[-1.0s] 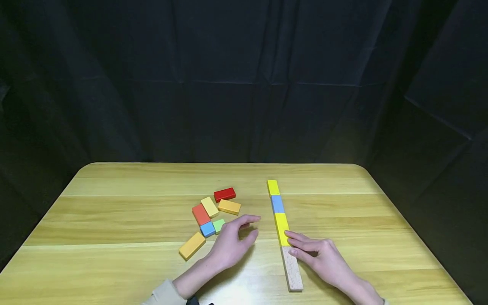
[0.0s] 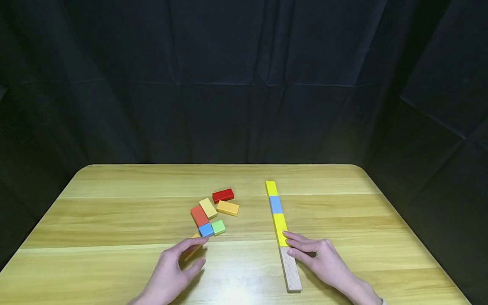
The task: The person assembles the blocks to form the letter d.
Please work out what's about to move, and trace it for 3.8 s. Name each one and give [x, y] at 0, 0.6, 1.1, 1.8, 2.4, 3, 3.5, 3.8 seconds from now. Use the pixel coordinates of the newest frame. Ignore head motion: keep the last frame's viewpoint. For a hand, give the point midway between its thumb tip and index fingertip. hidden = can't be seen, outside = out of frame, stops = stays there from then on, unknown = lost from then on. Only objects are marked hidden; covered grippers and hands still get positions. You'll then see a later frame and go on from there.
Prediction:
orange rectangular block: [191, 250] [191, 246] [190, 247] [191, 247] [197, 251] [217, 254] [232, 244] [240, 236]
left hand: [217, 246] [204, 242] [204, 244] [204, 244] [210, 247] [228, 251] [242, 241] [249, 233]

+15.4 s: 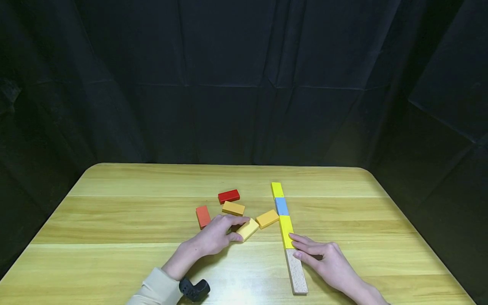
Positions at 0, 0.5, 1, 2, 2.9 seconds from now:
left hand: [256, 225] [255, 223] [255, 224] [255, 223] [242, 209]

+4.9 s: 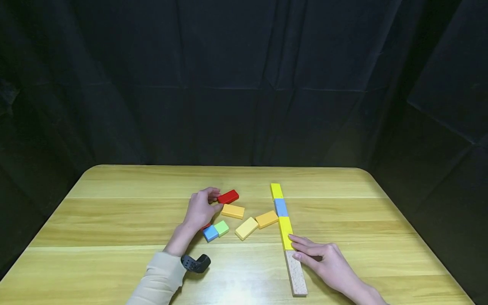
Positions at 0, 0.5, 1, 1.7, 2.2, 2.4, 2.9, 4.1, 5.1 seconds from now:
dark red rectangular block: [228, 197] [225, 198] [220, 201] [222, 223] [227, 243] [228, 248] [231, 251] [238, 251] [237, 250]
left hand: [231, 196] [229, 196] [223, 201] [224, 224] [230, 241] [231, 245] [236, 251] [245, 248] [245, 249]

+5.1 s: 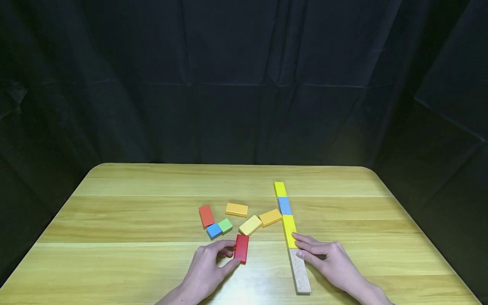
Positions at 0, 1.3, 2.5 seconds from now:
left hand: [249, 247] [246, 231] [245, 201]

